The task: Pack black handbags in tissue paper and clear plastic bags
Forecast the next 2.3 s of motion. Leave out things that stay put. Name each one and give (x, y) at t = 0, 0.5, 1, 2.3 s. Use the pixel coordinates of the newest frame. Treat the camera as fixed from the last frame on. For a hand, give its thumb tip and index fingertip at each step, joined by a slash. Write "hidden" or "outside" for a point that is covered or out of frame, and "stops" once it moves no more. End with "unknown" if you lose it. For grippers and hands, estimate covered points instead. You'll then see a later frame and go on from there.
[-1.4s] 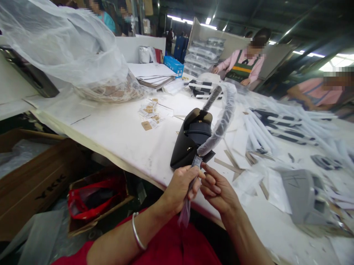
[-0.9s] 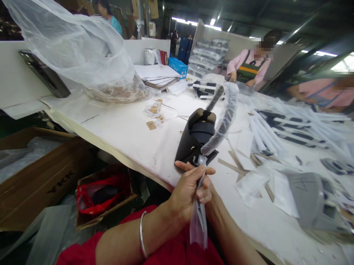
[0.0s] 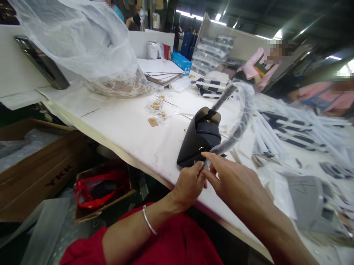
clear plastic strap sleeve: (199, 180) (196, 176) (191, 183) (189, 188)
left hand: (207, 170)/(208, 175) (206, 167)/(208, 175) (205, 167)/(205, 174) (203, 167)/(204, 181)
right hand: (207, 170)/(202, 157) (209, 169)/(206, 174) (213, 169)/(208, 170) (210, 169)/(204, 172)

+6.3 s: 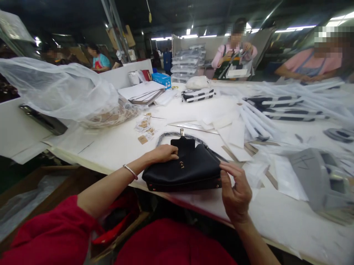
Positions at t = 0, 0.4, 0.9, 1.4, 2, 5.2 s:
black handbag: (183, 167) (185, 162) (186, 160) (186, 163) (185, 162) hidden
left hand: (177, 157)/(174, 157) (183, 154)/(180, 152) (181, 183)/(183, 162) (180, 186)/(182, 167) (180, 187)/(183, 165) unknown
right hand: (222, 173)/(219, 166) (191, 169)/(195, 166) (193, 166)/(193, 164) (186, 162)/(182, 163) (185, 158)/(185, 165) outside

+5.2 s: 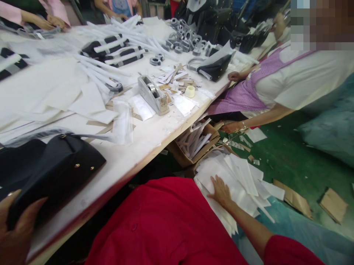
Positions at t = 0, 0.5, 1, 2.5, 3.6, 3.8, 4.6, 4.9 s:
black handbag: hidden outside outside outside outside outside (18, 209) (13, 211)
white tissue paper sheet: (216, 180) (174, 190) hidden outside outside outside outside outside

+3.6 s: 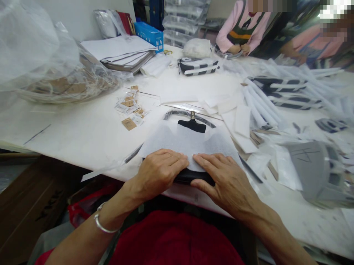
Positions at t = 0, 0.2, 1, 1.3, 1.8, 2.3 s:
left hand: (184, 166)/(189, 165) (184, 170)/(191, 169) (182, 185)/(193, 161) (180, 184)/(190, 161) (186, 193)/(192, 172) (185, 192)/(189, 176)
right hand: (192, 180)/(194, 157) (191, 184)/(193, 159) (190, 183)/(188, 155) (183, 192)/(188, 160) (187, 196)/(192, 170) (189, 191)/(193, 175)

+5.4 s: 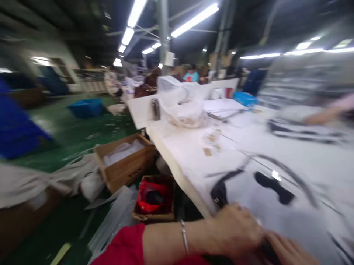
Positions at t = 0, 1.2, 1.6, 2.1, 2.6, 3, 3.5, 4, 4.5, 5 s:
black handbag: (268, 225) (267, 212) (268, 212) (267, 213) (267, 212) (269, 211) (268, 213) (266, 213) (267, 215) (263, 216)
white tissue paper sheet: (271, 213) (272, 201) (272, 200) (270, 200) (269, 202) (270, 201) (272, 201) (270, 201) (269, 201) (265, 204)
left hand: (241, 209)/(247, 201) (245, 212)/(264, 215) (246, 212)/(258, 212) (247, 213)/(255, 213) (249, 234)/(246, 211) (265, 228)/(265, 208) (262, 211)/(262, 212) (259, 212)/(263, 217) (263, 209)/(262, 209) (265, 214)/(261, 197)

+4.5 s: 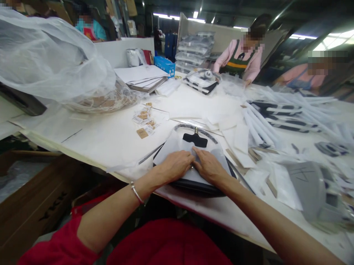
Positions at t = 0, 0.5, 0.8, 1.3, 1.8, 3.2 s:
white tissue paper sheet: (193, 155) (192, 158) (192, 156) (192, 157) (192, 161) (197, 164)
left hand: (190, 165)/(190, 164) (193, 166)/(189, 154) (193, 165)/(185, 149) (192, 165)/(184, 149) (191, 154)/(181, 150) (198, 175)/(195, 158)
right hand: (194, 161)/(193, 149) (190, 162)/(193, 152) (192, 162)/(195, 152) (191, 161)/(197, 154) (191, 156)/(201, 158) (194, 133)/(195, 137)

